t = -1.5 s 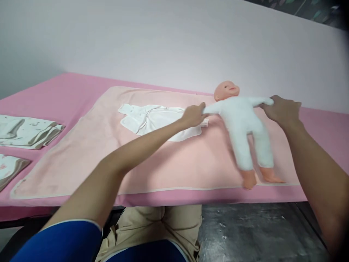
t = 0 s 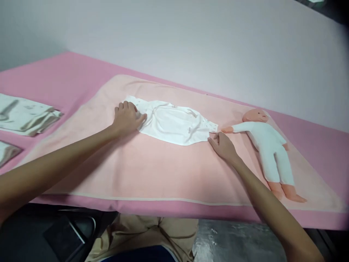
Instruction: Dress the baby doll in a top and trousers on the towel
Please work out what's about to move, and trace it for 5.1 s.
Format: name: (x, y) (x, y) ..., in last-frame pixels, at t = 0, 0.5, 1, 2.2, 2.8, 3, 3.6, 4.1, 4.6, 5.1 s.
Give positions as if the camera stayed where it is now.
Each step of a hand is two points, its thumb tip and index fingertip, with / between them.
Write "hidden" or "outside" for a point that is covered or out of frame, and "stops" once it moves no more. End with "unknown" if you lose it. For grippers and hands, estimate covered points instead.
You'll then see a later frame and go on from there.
baby top with pink print: (170, 122) (155, 123) (161, 121) (137, 134) hidden hidden hidden hidden hidden hidden
left hand: (147, 116)/(139, 112) (146, 104)/(143, 108) (145, 132)/(147, 130) (157, 97)/(146, 96) unknown
right hand: (209, 138)/(215, 141) (202, 121)/(204, 123) (183, 141)/(183, 141) (188, 102)/(193, 111) unknown

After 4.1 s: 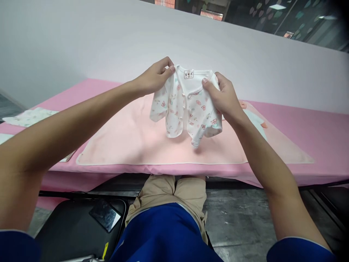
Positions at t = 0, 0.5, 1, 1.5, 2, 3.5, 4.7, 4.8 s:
baby top with pink print: (187, 106) (182, 116) (190, 118) (184, 124) (177, 151) (164, 113) (132, 101) (130, 102)
left hand: (181, 65)/(175, 76) (184, 79)/(177, 80) (192, 74)/(186, 80) (189, 77)/(177, 89) (209, 93)/(186, 113) (221, 23)/(189, 56) (183, 2)/(164, 27) (180, 30)/(165, 41)
right hand: (203, 79)/(204, 89) (203, 93)/(208, 104) (218, 86)/(231, 105) (217, 87)/(227, 110) (204, 107)/(191, 120) (174, 131)/(168, 109) (141, 122)/(146, 92) (134, 115)/(142, 91)

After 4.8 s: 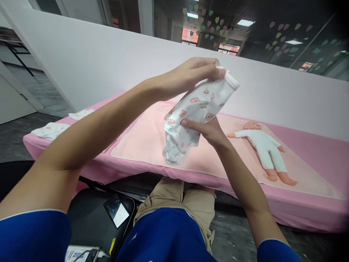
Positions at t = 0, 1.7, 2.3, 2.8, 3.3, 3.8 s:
baby top with pink print: (196, 113) (86, 143) (93, 139) stops
baby top with green print: (82, 114) (82, 114) (99, 116) (142, 123) (230, 138) (218, 140)
left hand: (221, 78)/(211, 82) (86, 139)/(89, 134) (104, 113)/(97, 117) unknown
right hand: (182, 121)/(184, 106) (89, 150)/(86, 140) (135, 142)/(132, 137) (177, 124)/(177, 117) (227, 140)/(230, 129) (222, 137)/(229, 123)

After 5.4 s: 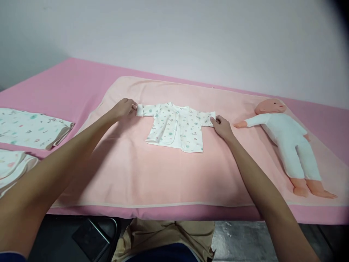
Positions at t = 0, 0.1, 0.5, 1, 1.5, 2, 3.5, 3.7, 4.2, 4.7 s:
baby top with green print: (176, 127) (177, 127) (178, 125) stops
left hand: (139, 103)/(136, 107) (145, 108)/(137, 110) (146, 101)/(137, 97) (157, 126)/(154, 121) (155, 135)/(160, 131) (168, 115)/(165, 114) (155, 106)/(148, 103) (152, 107)/(144, 105) (183, 116)/(176, 113) (180, 111)/(176, 112)
right hand: (211, 118)/(213, 123) (212, 117)/(214, 122) (220, 113)/(218, 117) (209, 135)/(207, 130) (180, 140)/(179, 141) (183, 132)/(187, 137) (178, 142)/(178, 142) (178, 142)/(178, 142) (179, 142)/(182, 140) (177, 142)/(180, 143)

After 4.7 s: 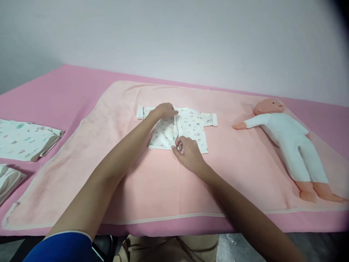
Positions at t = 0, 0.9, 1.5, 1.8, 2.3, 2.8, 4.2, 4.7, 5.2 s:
baby top with green print: (178, 129) (185, 132) (175, 130) (173, 128) (173, 127) (173, 127) (172, 132) stops
left hand: (178, 115)/(174, 116) (157, 109)/(157, 108) (185, 117)/(177, 119) (182, 117)/(179, 118) (187, 119)/(181, 117) (187, 115)/(182, 111) (189, 110)/(191, 108) (196, 113)/(197, 111) (199, 116)/(199, 114)
right hand: (175, 147)/(177, 148) (136, 147)/(131, 134) (184, 147)/(189, 148) (184, 136)/(187, 140) (181, 145)/(184, 146) (184, 147)/(185, 147) (215, 138)/(219, 134) (215, 139)/(221, 142) (212, 144)/(212, 132)

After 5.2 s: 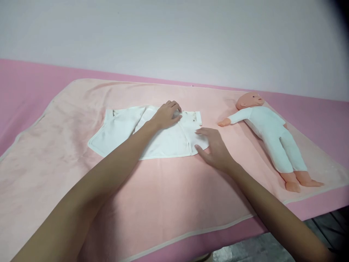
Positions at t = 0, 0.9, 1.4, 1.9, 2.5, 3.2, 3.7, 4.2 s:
baby doll with white body: (267, 126) (267, 126) (267, 125) (240, 122) (163, 122) (162, 128) stops
baby top with green print: (155, 133) (151, 132) (151, 132) (151, 132) (151, 132) (149, 144) (147, 138) (145, 137)
left hand: (181, 116)/(181, 113) (222, 121)/(217, 117) (239, 120)/(233, 117) (205, 114)/(200, 110) (124, 118)/(123, 113) (138, 132)/(131, 132) (138, 119)/(133, 121) (127, 104)/(123, 109)
right hand: (197, 146)/(196, 134) (288, 129)/(292, 116) (276, 120)/(281, 124) (277, 112)/(286, 113) (197, 118)/(198, 116) (130, 114)/(141, 110) (144, 105)/(156, 107) (136, 111)/(148, 112)

